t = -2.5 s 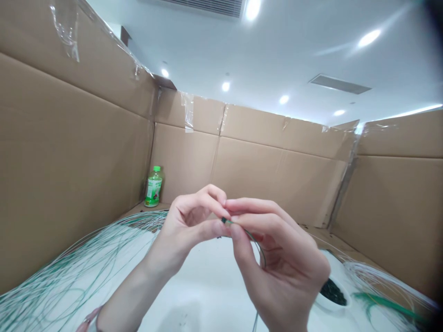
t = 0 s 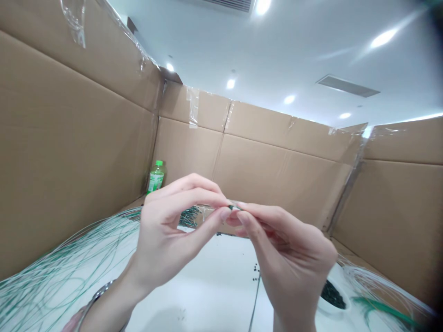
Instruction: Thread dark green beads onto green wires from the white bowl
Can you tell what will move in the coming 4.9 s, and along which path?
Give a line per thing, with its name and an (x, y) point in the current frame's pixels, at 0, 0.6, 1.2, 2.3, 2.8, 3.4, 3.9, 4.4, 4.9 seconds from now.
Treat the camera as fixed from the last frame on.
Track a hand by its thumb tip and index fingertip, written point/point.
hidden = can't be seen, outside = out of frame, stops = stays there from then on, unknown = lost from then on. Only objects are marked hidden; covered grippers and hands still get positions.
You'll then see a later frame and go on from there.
green and white wire pair: (256, 297) (255, 297) (258, 297) (256, 296) (253, 293) (254, 294) (247, 285) (235, 276) (228, 295)
dark green bead: (231, 207) (233, 210) (237, 208) (236, 211) (231, 208) (233, 211) (233, 213) (237, 214) (240, 214)
left hand: (223, 211)/(233, 213) (223, 211)/(234, 215) (236, 209)/(246, 219) (235, 216)/(242, 218) (221, 215)/(232, 213) (218, 216)/(234, 217) (222, 219)/(235, 219) (222, 205)/(225, 213) (241, 207)/(234, 193)
right hand: (240, 218)/(237, 211) (239, 225)/(234, 224) (245, 222)/(241, 226) (239, 220)/(238, 222) (248, 219)/(240, 225) (249, 220)/(237, 224) (240, 219)/(241, 221) (238, 229)/(236, 230) (237, 192)/(238, 197)

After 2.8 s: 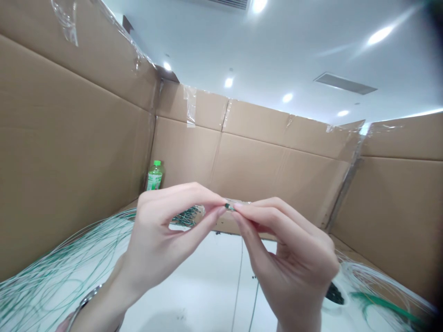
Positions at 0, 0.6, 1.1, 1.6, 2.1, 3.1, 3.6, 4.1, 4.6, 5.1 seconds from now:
green and white wire pair: (248, 290) (250, 292) (243, 283) (232, 274) (226, 294) (229, 291) outside outside (261, 329) (230, 324)
dark green bead: (227, 206) (229, 209) (229, 211) (234, 212) (238, 213) (288, 278) (313, 310) (317, 319) (313, 327) hidden
left hand: (217, 213)/(228, 211) (214, 215)/(230, 215) (218, 217)/(231, 217) (218, 203)/(222, 211) (239, 205)/(231, 191) (156, 222)/(142, 248) (242, 271)/(240, 269) (257, 279)/(256, 283) (256, 272)/(253, 275) (230, 288)/(226, 286)
right hand: (244, 217)/(236, 223) (245, 218)/(233, 222) (237, 217)/(237, 219) (235, 227)/(233, 228) (235, 190)/(235, 195) (327, 257)/(325, 257) (301, 279)/(296, 280) (299, 288)/(298, 291) (288, 286)/(289, 289) (235, 289)/(236, 292)

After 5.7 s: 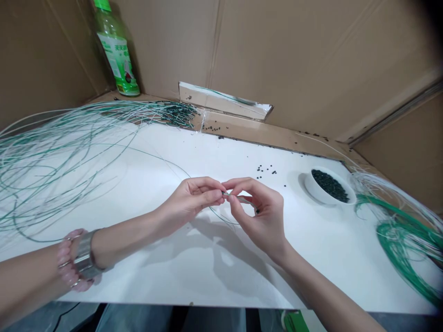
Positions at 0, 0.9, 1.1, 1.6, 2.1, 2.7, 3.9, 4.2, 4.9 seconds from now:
dark green bead: hidden (259, 213) (258, 213) (257, 213) hidden hidden (255, 215) (255, 216) (242, 209)
left hand: (227, 193)/(224, 193) (227, 191)/(225, 194) (227, 192)/(225, 194) (227, 194)/(225, 196) (225, 190)/(226, 198) (225, 194)/(223, 197) (223, 194)/(225, 199) (223, 194)/(225, 199) (219, 195)/(220, 205)
right hand: (230, 200)/(231, 201) (233, 200)/(233, 202) (231, 199)/(233, 200) (230, 199)/(230, 203) (228, 198)/(230, 201) (227, 195)/(227, 200) (231, 198)/(231, 202) (232, 199)/(231, 202) (223, 199)/(220, 199)

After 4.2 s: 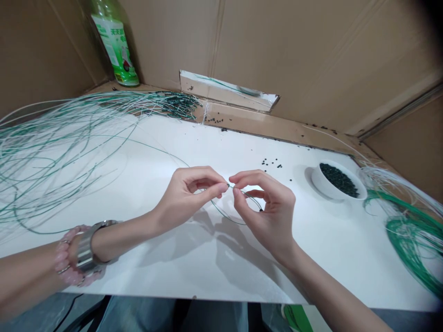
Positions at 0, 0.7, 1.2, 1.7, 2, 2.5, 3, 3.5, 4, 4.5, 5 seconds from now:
green and white wire pair: (220, 212) (221, 213) (201, 230) (211, 226) (228, 230) (226, 218) (225, 219) (223, 219) stops
dark green bead: (261, 210) (246, 203) (239, 199) (260, 213) (267, 210) (274, 203) (267, 202) (263, 206) stops
left hand: (227, 188)/(229, 193) (223, 188)/(224, 199) (223, 186)/(220, 195) (250, 172)/(251, 170) unknown
right hand: (237, 192)/(235, 195) (227, 193)/(224, 193) (231, 198)/(227, 197) (245, 183)/(245, 185) (252, 180)/(254, 178) (265, 170)/(262, 174) (247, 186)/(246, 189) (242, 191)/(243, 195) (242, 193)/(243, 197) (241, 191)/(241, 196) (242, 191)/(240, 195)

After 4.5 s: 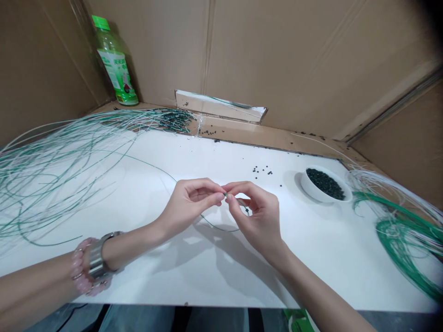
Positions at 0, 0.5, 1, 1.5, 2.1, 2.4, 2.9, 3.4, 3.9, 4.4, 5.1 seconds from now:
green and white wire pair: (211, 224) (209, 223) (212, 225) (209, 227) (200, 226) (197, 226) (214, 227) (213, 219) (206, 219) (208, 224) (208, 225)
dark green bead: (247, 209) (246, 211) (246, 213) (243, 220) (235, 215) (237, 216) hidden hidden hidden hidden hidden
left hand: (225, 197)/(226, 198) (224, 195)/(223, 196) (223, 196)/(224, 199) (223, 192)/(223, 196) (220, 184)/(220, 189) (220, 179)/(221, 182) unknown
right hand: (228, 198)/(227, 202) (229, 198)/(227, 201) (229, 199)/(224, 203) (225, 194)/(228, 192) (221, 193)/(227, 190) (223, 188)/(225, 190) (227, 187)/(222, 183) (237, 180)/(233, 179) (235, 182)/(234, 185) (231, 188)/(231, 192) (230, 190)/(231, 194)

